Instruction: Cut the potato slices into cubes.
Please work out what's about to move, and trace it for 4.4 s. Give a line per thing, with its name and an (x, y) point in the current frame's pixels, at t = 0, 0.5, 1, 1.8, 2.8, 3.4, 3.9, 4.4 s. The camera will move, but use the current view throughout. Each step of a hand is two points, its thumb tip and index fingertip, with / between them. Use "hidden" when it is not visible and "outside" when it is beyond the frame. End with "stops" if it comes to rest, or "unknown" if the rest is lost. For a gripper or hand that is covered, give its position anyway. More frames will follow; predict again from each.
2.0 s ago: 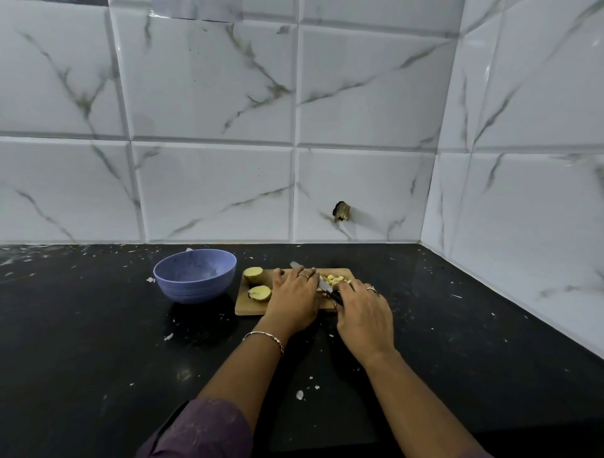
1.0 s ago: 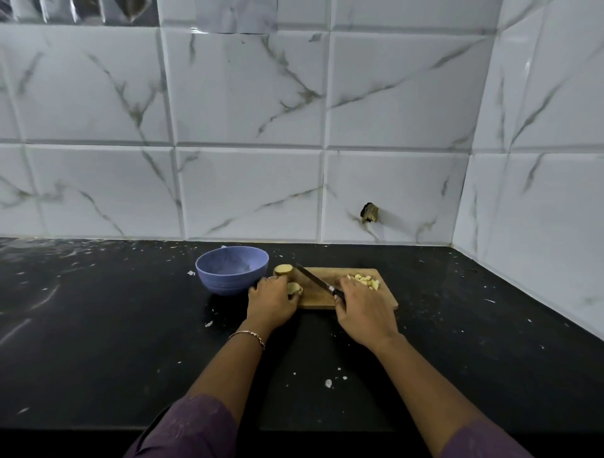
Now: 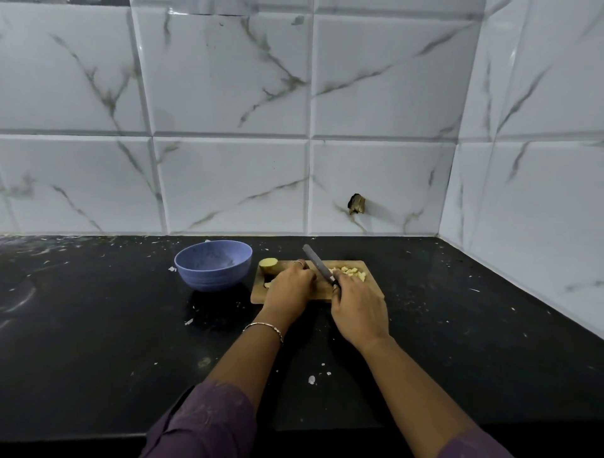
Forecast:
black-handled kitchen knife: (323, 268) (321, 277) (317, 278) (314, 277) stops
left hand: (310, 280)/(313, 275) (309, 284)/(300, 278) (311, 282)/(305, 283) (310, 279)/(304, 283) (311, 279)/(307, 282) (299, 281)/(296, 272) (307, 282)/(301, 278) (308, 281)/(299, 278)
right hand: (334, 280)/(335, 262) (330, 288)/(330, 266) (328, 290)/(325, 268) (325, 296)/(319, 278) (326, 298)/(316, 280) (325, 289)/(322, 272) (324, 289)/(318, 271) (322, 292)/(312, 272)

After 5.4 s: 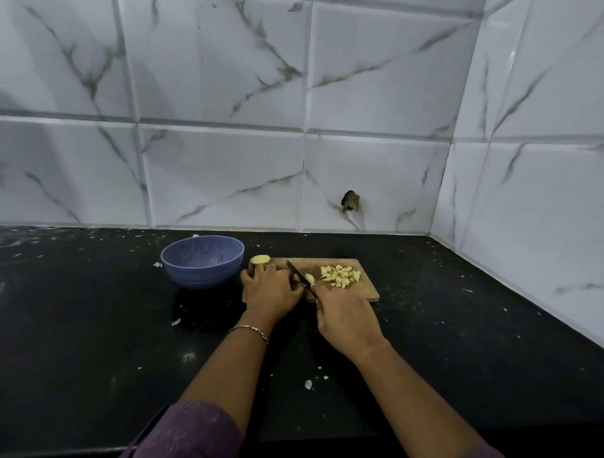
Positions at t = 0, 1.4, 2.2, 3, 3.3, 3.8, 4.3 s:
black-handled kitchen knife: (305, 281) (319, 272) (324, 270) (327, 267) (328, 267) (331, 276) (327, 285)
left hand: (303, 281)/(291, 278) (300, 284)/(293, 274) (301, 279)/(312, 272) (290, 279)/(296, 272) (296, 281)/(296, 279) (318, 280)/(313, 277) (306, 275)/(307, 269)
right hand: (314, 297)/(306, 279) (332, 283)/(327, 270) (334, 282)/(334, 273) (336, 280)/(337, 270) (338, 281)/(340, 271) (345, 290)/(342, 274) (341, 296)/(334, 276)

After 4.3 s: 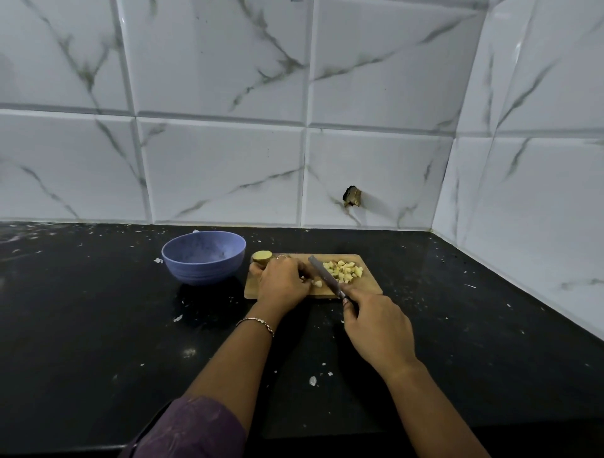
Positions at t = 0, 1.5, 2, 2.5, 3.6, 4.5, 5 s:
black-handled kitchen knife: (330, 280) (332, 280) (323, 294) (331, 291) (318, 290) (318, 291) (327, 292)
left hand: (309, 271)/(309, 264) (295, 277)/(300, 270) (298, 278)/(294, 274) (301, 278)/(295, 273) (309, 276)/(304, 276) (293, 269)/(291, 259) (301, 276)/(303, 266)
right hand: (345, 292)/(338, 272) (343, 294)/(339, 269) (338, 312)/(334, 278) (351, 316)/(343, 278) (333, 315)/(324, 277) (330, 311)/(330, 275) (340, 312)/(339, 280)

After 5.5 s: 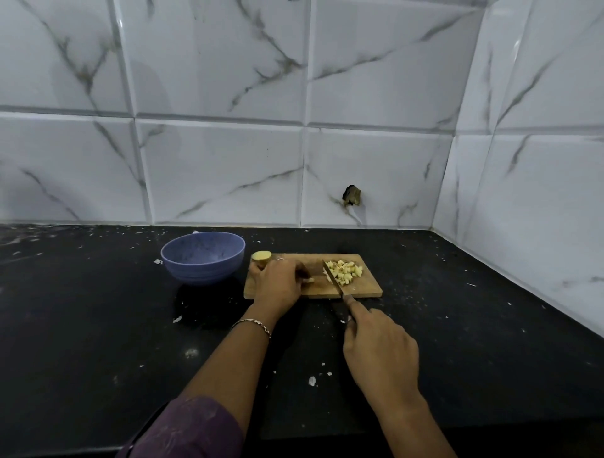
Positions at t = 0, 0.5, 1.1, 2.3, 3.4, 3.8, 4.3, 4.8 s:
black-handled kitchen knife: (336, 284) (328, 288) (326, 290) (328, 293) stops
left hand: (301, 274)/(308, 270) (307, 275)/(302, 274) (304, 275)/(298, 271) (307, 276)/(303, 275) stops
right hand: (347, 307)/(350, 274) (340, 307)/(342, 273) (340, 313)/(336, 278) (342, 329)/(339, 286) (344, 323)/(343, 284) (342, 328)/(339, 287) (347, 325)/(347, 283) (342, 321)/(342, 283)

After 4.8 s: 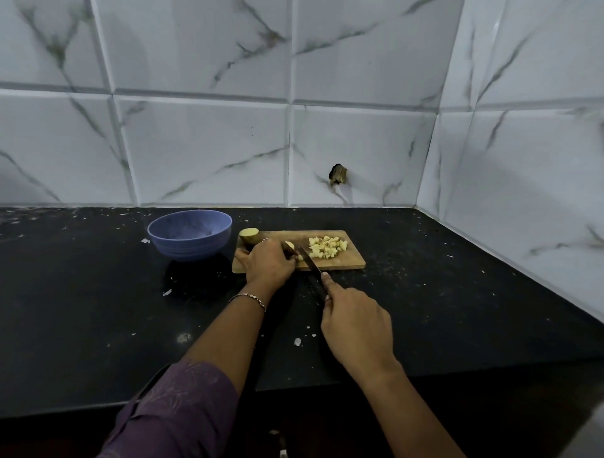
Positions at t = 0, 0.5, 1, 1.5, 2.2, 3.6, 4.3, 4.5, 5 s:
black-handled kitchen knife: (314, 267) (311, 266) (309, 272) (327, 268) (318, 263) (318, 265) (317, 265) (316, 265) (312, 263)
left hand: (291, 252)/(288, 254) (293, 251)/(290, 253) (271, 244)/(272, 236) (286, 248)/(286, 235) (294, 249)/(292, 241) (291, 253)/(290, 251) stops
right hand: (326, 289)/(326, 253) (326, 293)/(321, 259) (321, 286)/(324, 278) (337, 284)/(340, 267) (332, 284)/(333, 262) (330, 282)/(330, 259) (328, 282)/(329, 259) (327, 283)/(328, 258) (326, 287)/(323, 254)

